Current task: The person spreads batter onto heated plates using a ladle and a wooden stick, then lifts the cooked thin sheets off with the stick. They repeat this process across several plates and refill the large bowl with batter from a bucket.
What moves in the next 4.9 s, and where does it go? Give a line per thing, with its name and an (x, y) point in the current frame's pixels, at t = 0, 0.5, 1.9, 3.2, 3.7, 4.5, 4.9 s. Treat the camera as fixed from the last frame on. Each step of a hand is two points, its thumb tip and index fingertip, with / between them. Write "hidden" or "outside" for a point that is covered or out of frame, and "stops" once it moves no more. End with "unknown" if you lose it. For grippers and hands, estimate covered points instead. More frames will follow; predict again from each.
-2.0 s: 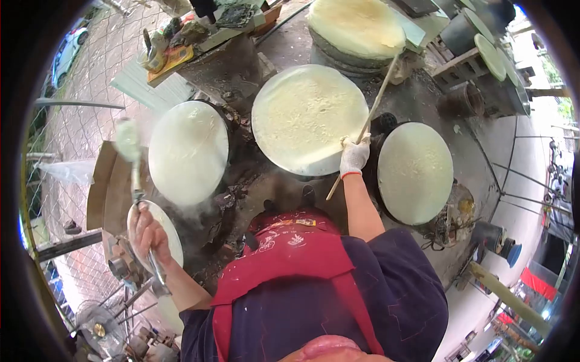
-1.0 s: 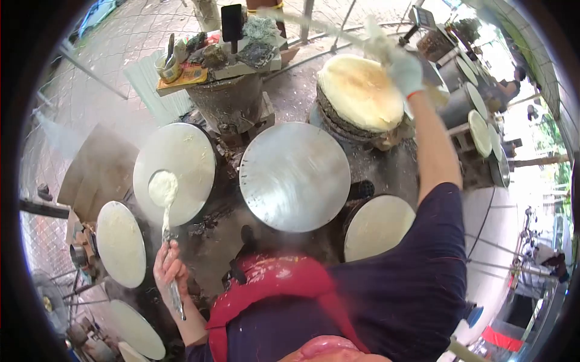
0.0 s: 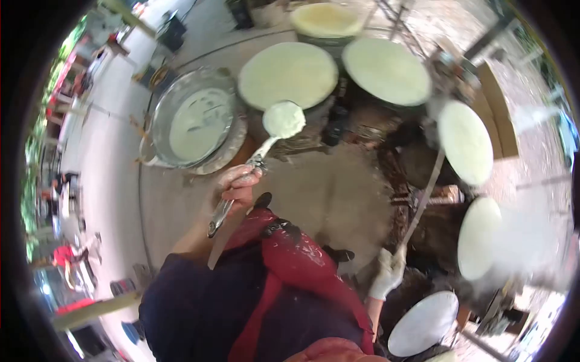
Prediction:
metal ladle: (258, 158) (197, 128) (126, 100) (376, 233) (431, 360) (473, 313) (476, 302)
long wooden stick: (421, 206) (196, 131) (217, 126) (392, 317) outside (412, 350) (419, 343)
left hand: (246, 167)/(258, 172) (188, 142)/(189, 143) (126, 98)/(131, 100) (356, 224)/(353, 241) (428, 360)/(422, 359) (466, 312)/(463, 311) (468, 303)/(465, 303)
right hand: (385, 256)/(401, 249) (193, 124)/(195, 130) (210, 162)/(223, 148) (354, 326)/(369, 326) outside (402, 344)/(401, 344) (402, 342)/(403, 341)

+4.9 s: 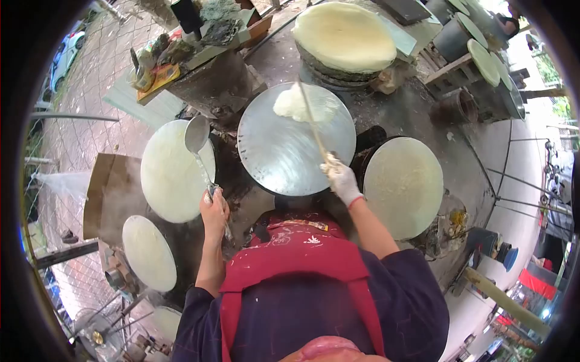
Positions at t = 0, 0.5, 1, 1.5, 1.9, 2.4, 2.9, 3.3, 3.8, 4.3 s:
metal ladle: (207, 176) (214, 189) (217, 205) (236, 156) (267, 206) (189, 228) (192, 252) (222, 256) (238, 242) (239, 243)
long wooden stick: (314, 131) (290, 133) (308, 126) (302, 119) (322, 173) (269, 187) (299, 178) (326, 170) (337, 137) (359, 145)
left hand: (218, 188)/(222, 192) (227, 200)/(232, 205) (231, 213)/(234, 219) (238, 176)/(233, 180) (262, 234)/(258, 234) (203, 245)/(205, 247) (208, 264)/(210, 269) (240, 268)/(242, 273) (255, 256)/(256, 262) (256, 256)/(259, 262)
right hand: (328, 166)/(327, 157) (326, 161)/(321, 150) (342, 140)/(335, 131) (339, 135)/(332, 128) (356, 186)/(348, 171) (269, 199)/(272, 200) (308, 206)/(314, 210) (341, 197)/(346, 200) (349, 160)/(357, 151) (354, 175)/(353, 165)

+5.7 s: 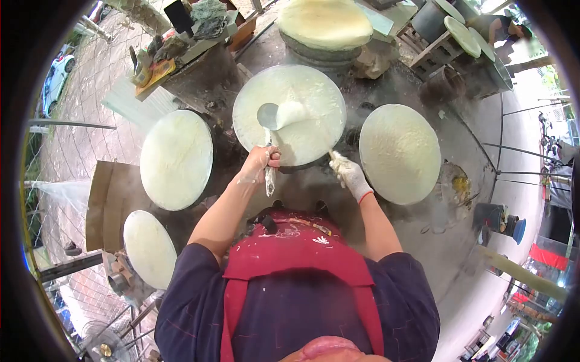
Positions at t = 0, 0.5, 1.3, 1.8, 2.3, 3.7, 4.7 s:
metal ladle: (268, 140) (275, 147) (199, 343) outside outside outside outside
long wooden stick: (322, 140) (306, 156) (217, 259) (178, 310) (159, 318) outside outside
thin round cooked sheet: (188, 331) (188, 331) (188, 331) (188, 331) (191, 335) outside outside
left hand: (277, 145)/(278, 150) (271, 149)/(273, 152) (207, 346)/(212, 344) outside outside outside outside
right hand: (333, 165)/(332, 158) (327, 181)/(320, 175) (253, 265)/(242, 252) (189, 311)/(181, 302) (168, 321)/(164, 318) outside outside

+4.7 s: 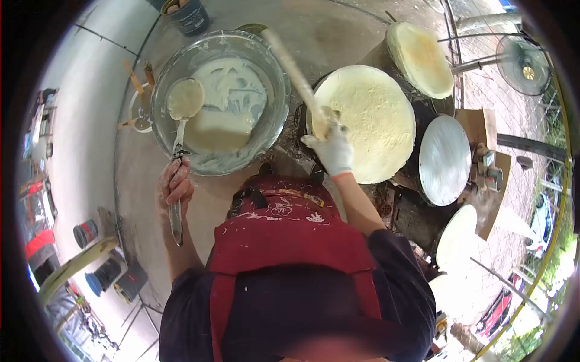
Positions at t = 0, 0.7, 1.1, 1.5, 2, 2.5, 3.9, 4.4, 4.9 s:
metal ladle: (179, 147) (190, 129) (223, 115) (238, 114) (217, 121) (213, 135) (87, 151) (262, 92) (399, 141)
long wooden stick: (299, 83) (418, 62) (509, 31) (490, 69) (451, 87) (278, 151) (194, 174) (353, 188) (401, 164)
thin round cooked sheet: (364, 122) (407, 117) (456, 56) (428, 43) (420, 58) stops
left hand: (172, 162)/(183, 161) (180, 146)/(192, 146) (210, 133)/(224, 132) (224, 137)/(242, 130) (204, 146)/(216, 139) (199, 150)/(200, 149) (85, 157)/(96, 160) (252, 97)/(255, 115) (401, 149)/(394, 153)
right hand: (314, 138)/(343, 114) (434, 98)/(437, 86) (493, 30)/(490, 27) (467, 74)/(467, 74) (448, 86)/(455, 97) (284, 163)/(283, 162) (216, 267)/(227, 244) (328, 232)/(343, 222) (388, 195)/(396, 189)

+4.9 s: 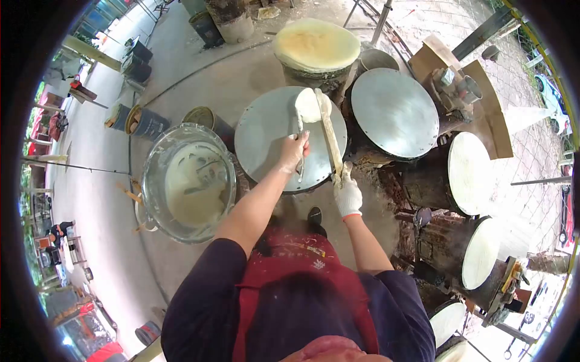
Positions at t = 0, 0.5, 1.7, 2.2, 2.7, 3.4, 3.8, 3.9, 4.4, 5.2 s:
metal ladle: (301, 129) (226, 123) (212, 185) (218, 198) (227, 153) (248, 191) (179, 226) (181, 231) (210, 228) (243, 224)
long wooden stick: (333, 145) (331, 136) (299, 121) (289, 136) (305, 126) (308, 172) (279, 179) (291, 186) (312, 175) (329, 119)
left hand: (307, 133)/(307, 141) (235, 145)/(237, 150) (224, 197)/(228, 203) (228, 206)/(233, 212) (233, 169)/(228, 175) (245, 216)/(243, 217) (190, 239)/(193, 245) (192, 244)/(195, 250) (224, 241)/(228, 247) (260, 238)/(262, 242)
right hand: (339, 179)/(347, 170) (333, 162)/(335, 157) (326, 137)/(323, 134) (328, 130)/(320, 133) (336, 127)/(327, 123) (311, 189)/(308, 191) (274, 193)/(276, 196) (285, 194)/(284, 199) (315, 189)/(319, 195) (345, 131)/(351, 123)

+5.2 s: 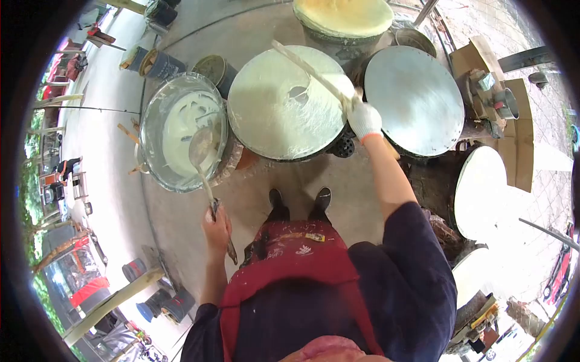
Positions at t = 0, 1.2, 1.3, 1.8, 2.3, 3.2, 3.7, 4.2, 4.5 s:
metal ladle: (208, 188) (277, 89) (271, 100) (257, 130) (387, 78) (396, 49) (364, 59) (372, 95) (366, 106)
long wooden stick: (331, 89) (321, 129) (328, 135) (282, 157) (399, 134) (461, 120) (433, 97) stops
left hand: (222, 205)/(223, 210) (281, 101)/(276, 109) (275, 111)/(273, 120) (263, 133)/(265, 139) (371, 82)/(378, 95) (398, 67)/(392, 74) (370, 79)/(367, 88) (379, 108)/(380, 118) (374, 123)/(375, 133)
right hand: (347, 105)/(357, 98) (331, 168)/(336, 160) (330, 174)/(336, 166) (281, 177)/(284, 171) (389, 180)/(392, 171) (453, 141)/(451, 139) (438, 125)/(431, 126) (446, 131)/(443, 124) (450, 125)/(445, 121)

